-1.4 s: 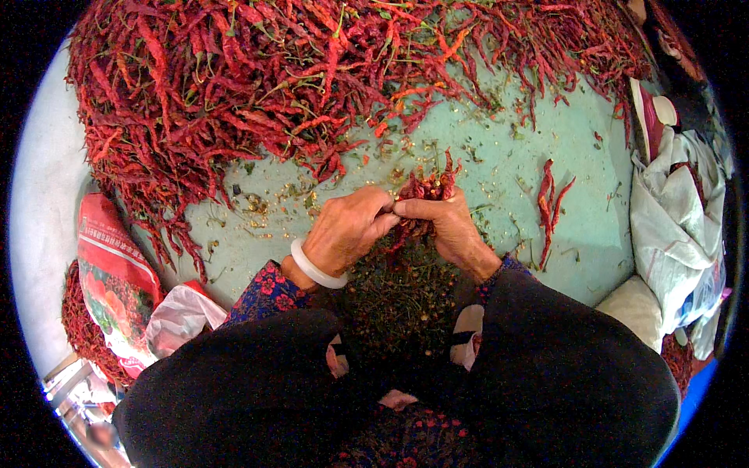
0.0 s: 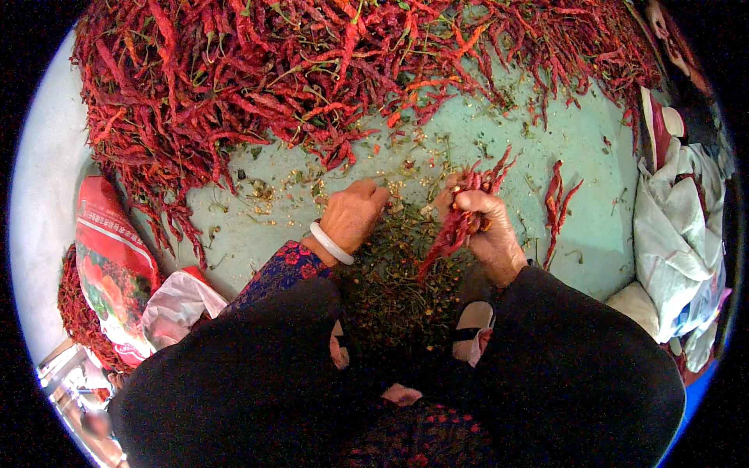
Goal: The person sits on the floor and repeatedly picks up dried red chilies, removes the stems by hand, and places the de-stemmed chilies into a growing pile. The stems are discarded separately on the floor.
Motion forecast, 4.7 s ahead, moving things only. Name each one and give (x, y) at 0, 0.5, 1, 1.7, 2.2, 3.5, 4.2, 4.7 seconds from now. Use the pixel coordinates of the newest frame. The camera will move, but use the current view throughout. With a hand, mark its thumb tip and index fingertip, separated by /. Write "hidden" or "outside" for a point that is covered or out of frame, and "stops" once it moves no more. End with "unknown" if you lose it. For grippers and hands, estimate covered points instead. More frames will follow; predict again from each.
bunch of dried red chilies: (468, 208) (436, 205) (434, 205) (467, 199) (451, 205) (452, 197) (456, 197) (466, 204)
left hand: (374, 208)/(378, 199) (395, 220)/(389, 211) (400, 221)/(394, 217) (383, 141)/(378, 134) (386, 128)/(375, 126) (427, 184)/(420, 191) (418, 193)/(410, 201) (428, 202)/(420, 206)
right hand: (458, 193)/(450, 179) (415, 209)/(420, 194) (408, 219)/(419, 202) (473, 182)/(463, 173) (444, 194)/(434, 186) (435, 201)/(438, 187) (424, 213)/(435, 196) (436, 223)/(439, 193)

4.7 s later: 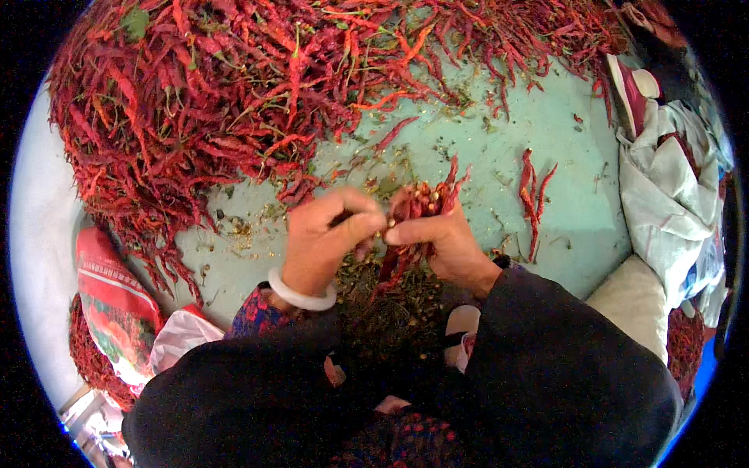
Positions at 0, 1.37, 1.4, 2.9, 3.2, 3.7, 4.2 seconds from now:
bunch of dried red chilies: (419, 215) (473, 191) (479, 190) (451, 195) (439, 194) (431, 207) (423, 209)
single dark red dried chili: (396, 132) (396, 132) (396, 132) (396, 132) (376, 138) (412, 191) (400, 175)
left hand: (376, 221)/(371, 225) (370, 261)/(388, 242) (369, 258)/(387, 237) (372, 154)/(367, 142) (365, 164)/(361, 156) (394, 214)/(393, 213) (397, 216)/(394, 223)
right hand: (391, 239)/(390, 209) (471, 175)/(461, 166) (477, 173)/(466, 165) (449, 181)/(441, 176) (431, 181)/(427, 175) (414, 202)/(405, 194) (407, 199)/(407, 196)

